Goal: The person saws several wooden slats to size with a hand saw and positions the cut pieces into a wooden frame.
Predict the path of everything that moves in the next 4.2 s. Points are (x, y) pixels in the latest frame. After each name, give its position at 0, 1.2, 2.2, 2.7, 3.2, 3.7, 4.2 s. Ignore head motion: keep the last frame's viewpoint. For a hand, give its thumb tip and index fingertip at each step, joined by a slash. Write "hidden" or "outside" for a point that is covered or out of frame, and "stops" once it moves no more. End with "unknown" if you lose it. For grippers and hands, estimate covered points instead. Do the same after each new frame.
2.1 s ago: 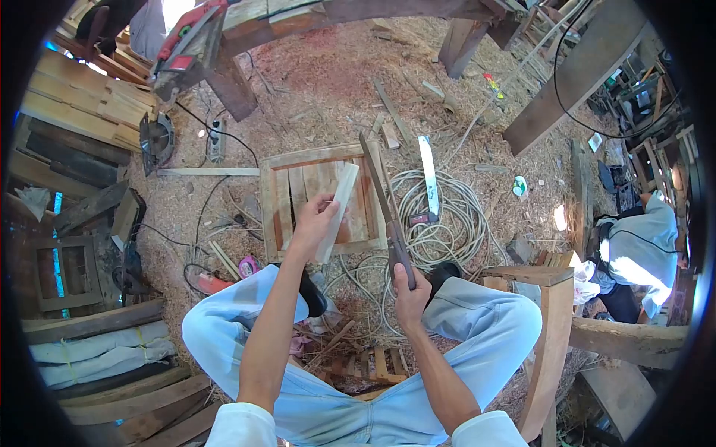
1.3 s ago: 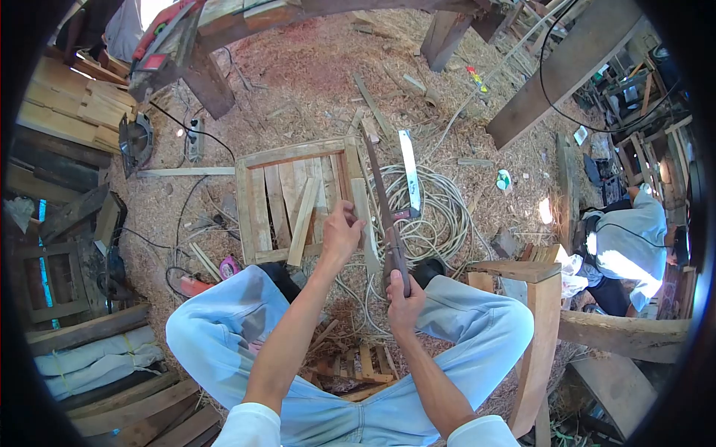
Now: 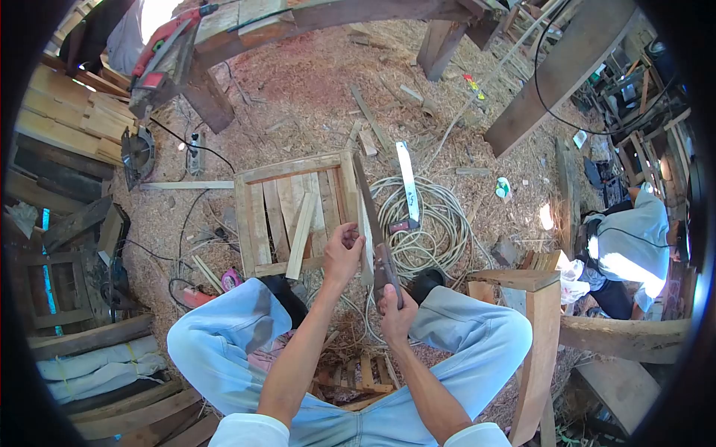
hand saw: (374, 229) (375, 172) (391, 208) (387, 211) (385, 201) (366, 221) (369, 233)
short pale wooden slat: (366, 238) (342, 166) (356, 209) (359, 218) stops
square slatted wooden frame: (298, 215) (296, 215) (306, 261) stops
left hand: (363, 233)/(355, 221) (260, 207)/(232, 197) (258, 267)/(232, 247) (346, 207)/(325, 176) (357, 210)/(344, 175) stops
right hand: (389, 283)/(384, 298) (347, 194)/(357, 192) (363, 248)/(376, 241) (362, 249)/(379, 245) (387, 235)/(394, 255) (374, 265)/(380, 278) (379, 268)/(384, 283)

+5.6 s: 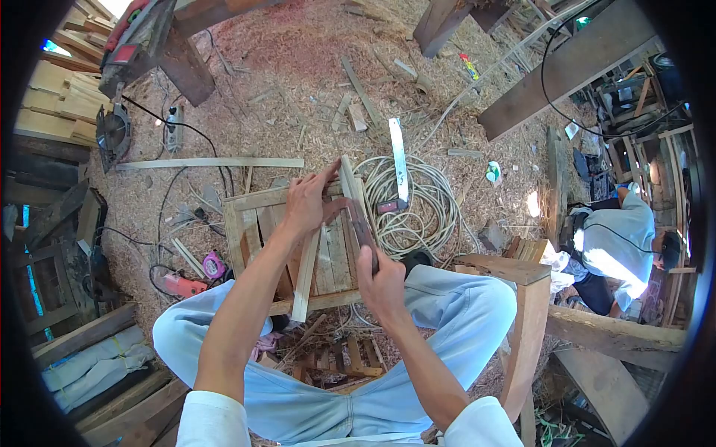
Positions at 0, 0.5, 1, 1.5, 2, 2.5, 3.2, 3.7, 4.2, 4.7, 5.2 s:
hand saw: (358, 218) (359, 215) (361, 211) (364, 224) (355, 211) (363, 216) (367, 235) (352, 182) (370, 210) (373, 197) (315, 227)
short pale wooden slat: (352, 205) (353, 206) (355, 209) (355, 207) (354, 205) (354, 208) (355, 208) (352, 208) (359, 231) (335, 223) (309, 274)
left hand: (350, 201)/(336, 154) (351, 201)/(337, 155) (351, 202)/(337, 155) (350, 201)/(338, 155) (348, 203)/(338, 158) (348, 201)/(339, 157) (350, 201)/(330, 153) (350, 203)/(331, 151) (353, 208)/(329, 162) (338, 218)/(328, 209) (302, 248)/(287, 221)
right hand: (363, 249)/(368, 266) (367, 245)/(370, 263) (370, 251)/(375, 270) (368, 253)/(371, 272) (365, 255)/(367, 269) (370, 249)/(372, 267) (380, 280)/(381, 300) (363, 214)/(367, 237) (388, 261)/(383, 276) (402, 255)/(390, 282) (319, 293)/(333, 286)

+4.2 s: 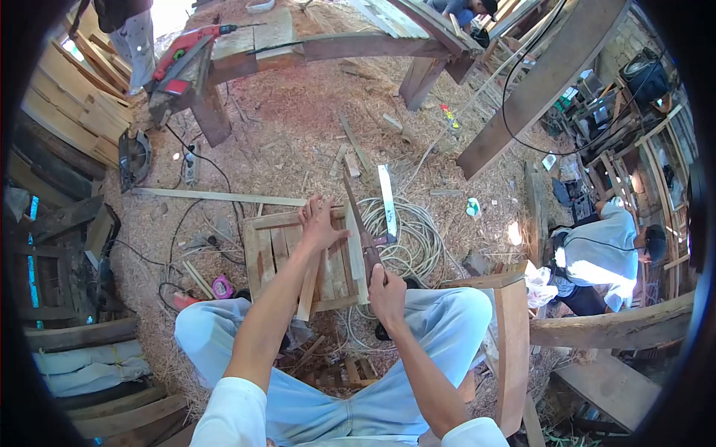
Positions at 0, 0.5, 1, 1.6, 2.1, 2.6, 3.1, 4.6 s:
hand saw: (362, 229) (365, 215) (319, 245) (318, 237) stops
short pale wooden slat: (355, 251) (335, 243) (310, 286) stops
left hand: (349, 231)/(330, 195) (338, 235)/(330, 230) (308, 260)/(297, 239) (375, 309)/(379, 292) (630, 350)/(622, 343) unknown
right hand: (377, 263)/(375, 279) (387, 254)/(379, 277) (322, 295)/(334, 291) (400, 309)/(408, 287) (618, 368)/(612, 361) unknown

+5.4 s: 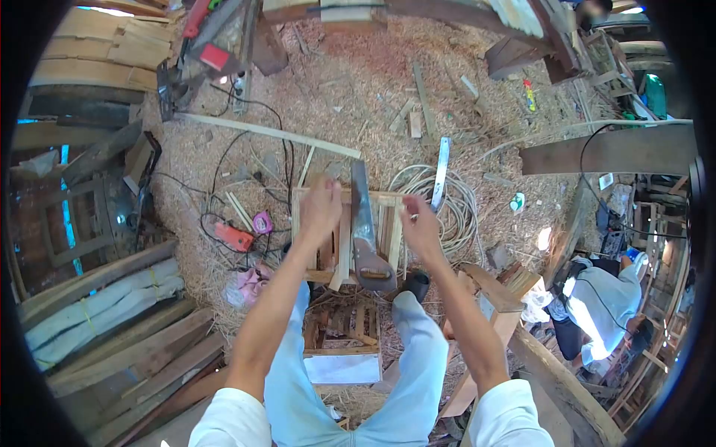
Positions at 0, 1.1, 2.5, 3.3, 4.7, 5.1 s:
hand saw: (364, 229) (362, 230) (434, 263) (443, 263) (437, 254) (437, 267)
short pale wooden slat: (345, 244) (343, 251) (373, 293) (388, 259) (390, 287) (386, 287)
left hand: (337, 181)/(329, 177) (345, 226)/(341, 213) (387, 272)/(390, 262) (391, 232)/(389, 223) (377, 292)/(386, 271) (395, 274)/(394, 263)
right hand: (402, 206)/(407, 196) (359, 284)/(368, 273) (423, 280)/(419, 277) (437, 279)/(432, 286) (419, 275)/(421, 267) (422, 276)/(423, 276)

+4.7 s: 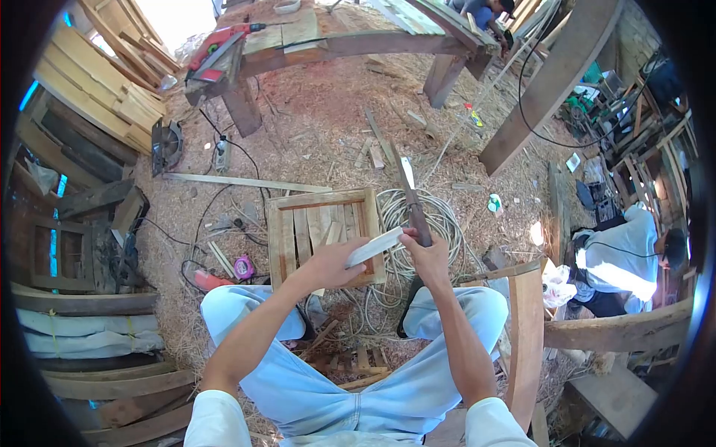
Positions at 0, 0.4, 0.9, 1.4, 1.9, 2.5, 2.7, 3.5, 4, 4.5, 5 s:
hand saw: (411, 199) (414, 206) (412, 211) (400, 223) (384, 224) (385, 228) (381, 223) (366, 217) (380, 220) (401, 230) (396, 226)
short pale wooden slat: (373, 248) (373, 265) (372, 251) (367, 250) (319, 246) (295, 234) (286, 245) (300, 255) (314, 243) (365, 249) (369, 258)
left hand: (362, 265)/(365, 239) (379, 251)/(376, 245) (373, 232)/(366, 233) (377, 246)/(363, 231) (330, 251)/(311, 240) (310, 236)/(295, 233) (301, 238)/(288, 236) (309, 242)/(304, 242) (324, 239)/(306, 237) (372, 239)/(362, 236) (372, 260)/(362, 259)
right hand: (402, 234)/(404, 232) (405, 228)/(407, 235) (415, 239)/(421, 258) (404, 260)/(406, 272) (388, 253)/(396, 266) (386, 254)/(396, 265) (382, 251)/(392, 263) (370, 248)/(379, 266) (384, 251)/(392, 270) (404, 267)/(403, 284) (401, 262)/(402, 278)

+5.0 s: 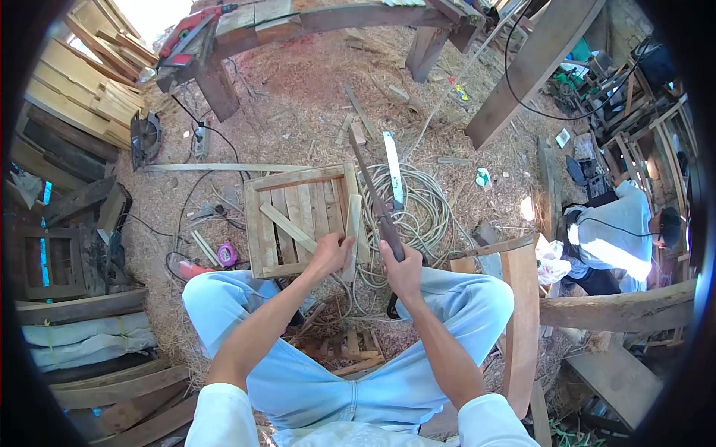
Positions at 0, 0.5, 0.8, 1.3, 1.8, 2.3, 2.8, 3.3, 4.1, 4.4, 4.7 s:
hand saw: (377, 201) (372, 209) (374, 222) (370, 235) (367, 201) (378, 154) (375, 155) (362, 162) (355, 177) (354, 185) (356, 195)
short pale wooden slat: (351, 237) (358, 233) (359, 238) (360, 239) (333, 219) (338, 195) (348, 192) stops
left hand: (354, 238)/(344, 238) (356, 229)/(352, 233) (359, 237)/(351, 241) (352, 210)/(346, 206) (331, 181)/(330, 179) (345, 152)/(339, 145) (342, 171)/(328, 160) (346, 170)/(335, 150) (339, 194)/(343, 170) (340, 189)/(340, 171) (338, 193)/(341, 175)
right hand: (383, 239)/(386, 256) (379, 251)/(382, 268) (381, 260)/(381, 279) (374, 280)/(376, 297) (376, 261)/(378, 279) (389, 191)/(392, 209) (384, 185)/(388, 203) (371, 192)/(377, 211) (363, 213)/(370, 230) (358, 223)/(366, 238) (358, 231)/(365, 245)

